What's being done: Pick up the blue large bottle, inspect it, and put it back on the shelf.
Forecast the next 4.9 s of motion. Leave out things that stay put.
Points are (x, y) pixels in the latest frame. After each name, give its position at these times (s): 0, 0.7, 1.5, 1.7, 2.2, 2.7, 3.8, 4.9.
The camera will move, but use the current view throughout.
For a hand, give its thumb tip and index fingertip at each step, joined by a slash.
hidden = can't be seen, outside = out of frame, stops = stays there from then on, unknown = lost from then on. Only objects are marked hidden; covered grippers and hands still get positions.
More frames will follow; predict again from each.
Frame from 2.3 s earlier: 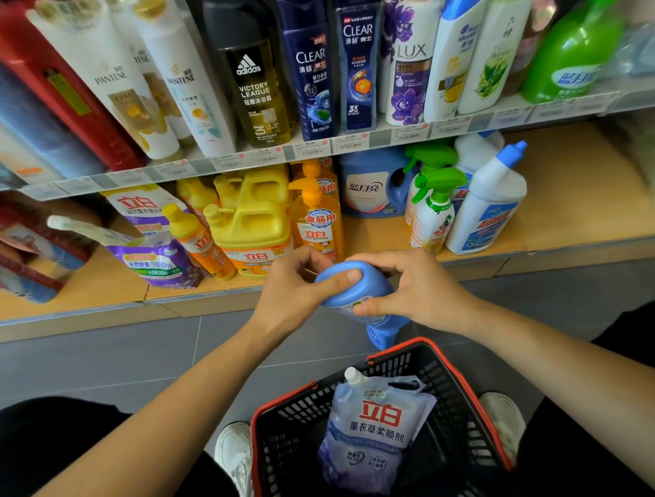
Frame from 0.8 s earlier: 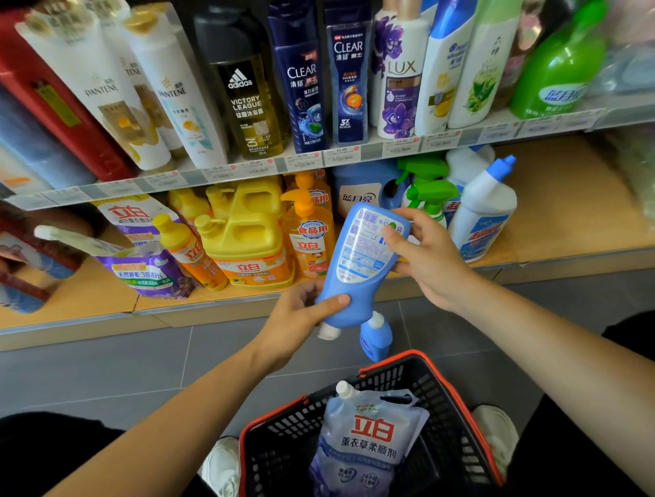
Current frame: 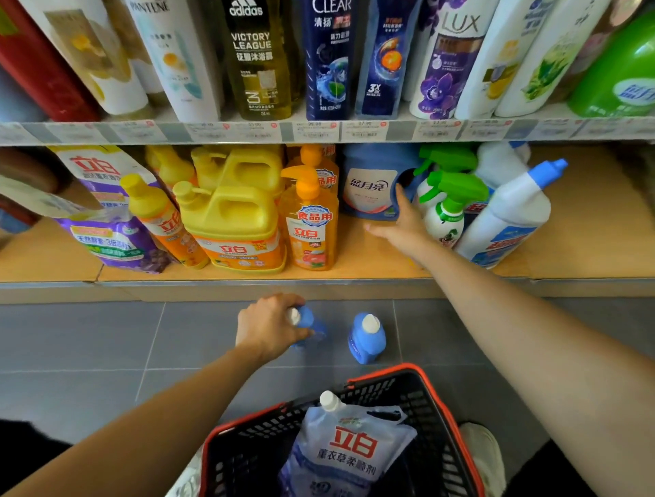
small blue bottle with white cap: (306, 324) (293, 338) (288, 344) stops
large blue detergent bottle: (378, 182) (372, 183) (370, 185) (365, 193) (369, 213) (414, 278) (390, 471) (433, 425)
left hand: (313, 328)/(303, 299) (298, 340)/(292, 312) (323, 249)/(309, 198) (320, 252)/(314, 202) (314, 260)/(313, 212) (307, 251)/(308, 213) (322, 308)/(290, 265) (348, 268)/(356, 247)
right hand: (362, 226)/(392, 186) (349, 227)/(379, 188) (369, 197)/(391, 185) (357, 215)/(366, 210) (372, 226)/(377, 217) (399, 245)/(419, 252) (348, 407)/(374, 386) (404, 348)/(452, 355)

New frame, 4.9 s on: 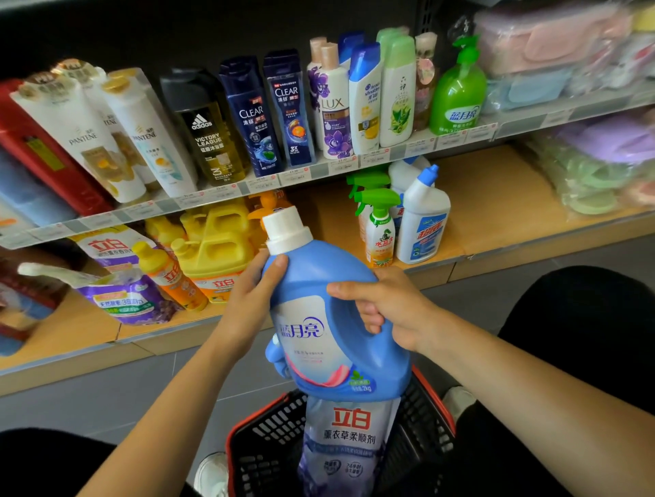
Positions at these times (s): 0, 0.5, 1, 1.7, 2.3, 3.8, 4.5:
large blue detergent bottle: (333, 316) (339, 287) (342, 273) (373, 290) (364, 296) (373, 288) (375, 320)
left hand: (285, 255)/(295, 247) (309, 287)/(314, 276) (298, 271)/(322, 272) (336, 336)/(331, 292) (354, 356)/(321, 304) (279, 318)/(309, 318) (299, 285)/(299, 275)
right hand: (326, 293)/(359, 293) (364, 239)/(382, 265) (379, 237)/(361, 239) (382, 247)/(372, 229) (389, 216)/(369, 213) (371, 236)/(362, 235) (352, 304)/(390, 302)

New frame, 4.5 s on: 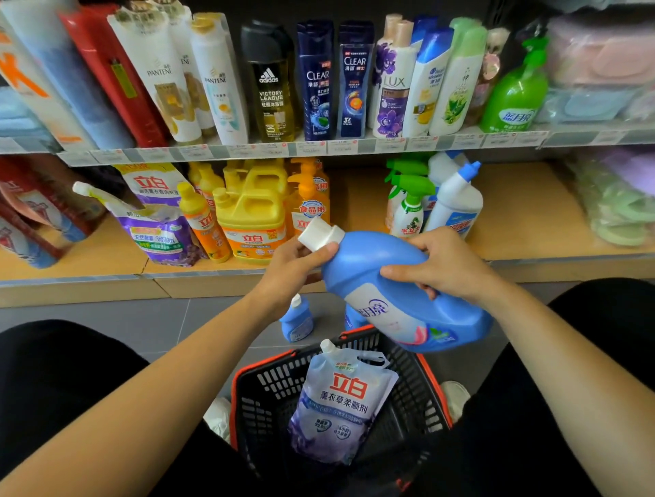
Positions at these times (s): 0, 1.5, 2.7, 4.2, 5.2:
small blue bottle with white cap: (297, 320) (297, 320) (297, 320) (296, 320) (342, 226)
small blue bottle with white cap: (354, 318) (354, 318) (354, 318) (368, 261) (379, 230)
large blue detergent bottle: (399, 289) (354, 205) (356, 193) (360, 183) (360, 183)
left hand: (333, 245)/(333, 237) (311, 217)/(317, 184) (305, 226)/(314, 192) (296, 304)/(303, 295) (344, 213)/(336, 198)
right hand: (382, 269)/(417, 275) (357, 215)/(374, 207) (353, 247)/(372, 220) (382, 242)/(371, 235) (381, 212)/(377, 200)

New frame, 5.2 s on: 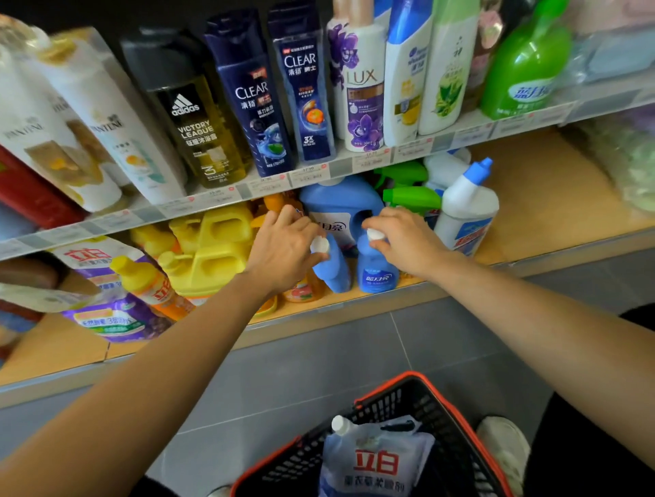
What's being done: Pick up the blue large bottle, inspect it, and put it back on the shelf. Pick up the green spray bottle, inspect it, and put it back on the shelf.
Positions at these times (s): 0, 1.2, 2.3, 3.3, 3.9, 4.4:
white and orange spray bottle with green trigger: (413, 204) (413, 204) (428, 230) (370, 351) (364, 340) (375, 346)
left hand: (329, 253)/(316, 234) (334, 230)/(324, 220) (370, 261)/(372, 215) (385, 397)/(374, 337) (381, 385)/(359, 327) (388, 396)/(378, 349)
right hand: (376, 240)/(367, 225) (372, 241)/(369, 217) (426, 201)/(427, 174) (380, 290)/(359, 281) (349, 297)/(351, 298) (361, 290)/(342, 291)

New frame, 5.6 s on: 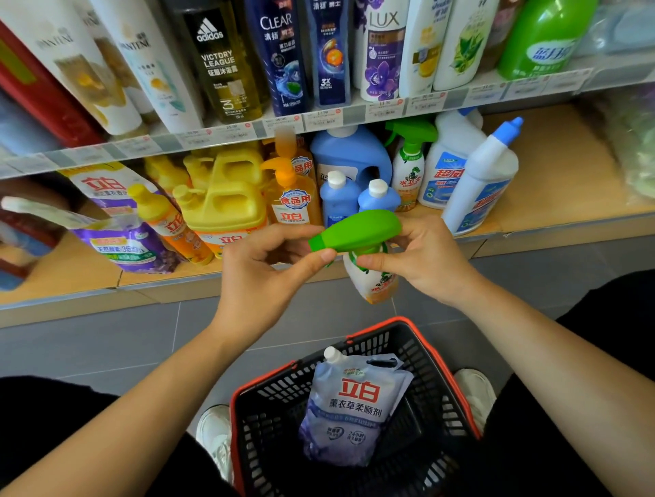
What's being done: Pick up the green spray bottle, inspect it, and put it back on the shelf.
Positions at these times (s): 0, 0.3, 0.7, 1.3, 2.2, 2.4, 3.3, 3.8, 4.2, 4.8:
white and orange spray bottle with green trigger: (366, 258) (365, 251) (370, 266) (365, 276) (354, 292) (359, 297) (364, 273) (311, 227) (308, 226) (310, 205)
left hand: (328, 253)/(321, 228) (312, 243)/(320, 239) (319, 248)/(316, 226) (302, 227)/(312, 213) (327, 244)/(324, 234) (323, 238)/(314, 209) (372, 312)/(357, 273) (314, 244)/(321, 227) (307, 255)/(315, 235) (295, 238)/(285, 216)
right hand: (358, 258)/(354, 236) (356, 259)/(354, 234) (358, 258)/(356, 230) (351, 254)/(349, 228) (352, 242)/(336, 243) (351, 242)/(336, 247) (367, 217)/(364, 233) (337, 292)/(327, 259) (334, 289)/(353, 230) (362, 236)/(339, 233)

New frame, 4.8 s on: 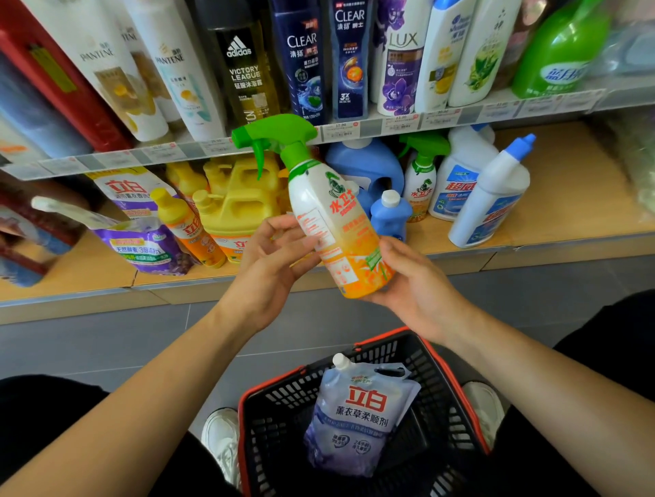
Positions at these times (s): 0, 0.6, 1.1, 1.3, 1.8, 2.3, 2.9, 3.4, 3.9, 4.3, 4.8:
white and orange spray bottle with green trigger: (327, 213) (320, 223) (331, 207) (321, 204) (340, 235) (361, 273) (357, 272) (342, 257) (339, 265) (334, 246) (373, 244)
left hand: (313, 245)/(303, 223) (328, 254)/(308, 218) (331, 244)/(311, 205) (326, 236)/(300, 206) (326, 255)/(327, 270) (362, 312)/(356, 251) (362, 306)/(346, 252) (356, 283)/(331, 238) (351, 273)/(327, 237) (315, 234)/(313, 225) (336, 256)/(336, 250)
right hand: (377, 245)/(354, 241) (351, 272)/(358, 230) (365, 249)/(344, 240) (346, 276)/(344, 250) (372, 262)/(391, 209) (354, 302)/(355, 238) (375, 247)/(362, 230) (372, 253)/(367, 240) (363, 262)/(359, 214) (373, 296)/(370, 269) (423, 264)/(423, 227)

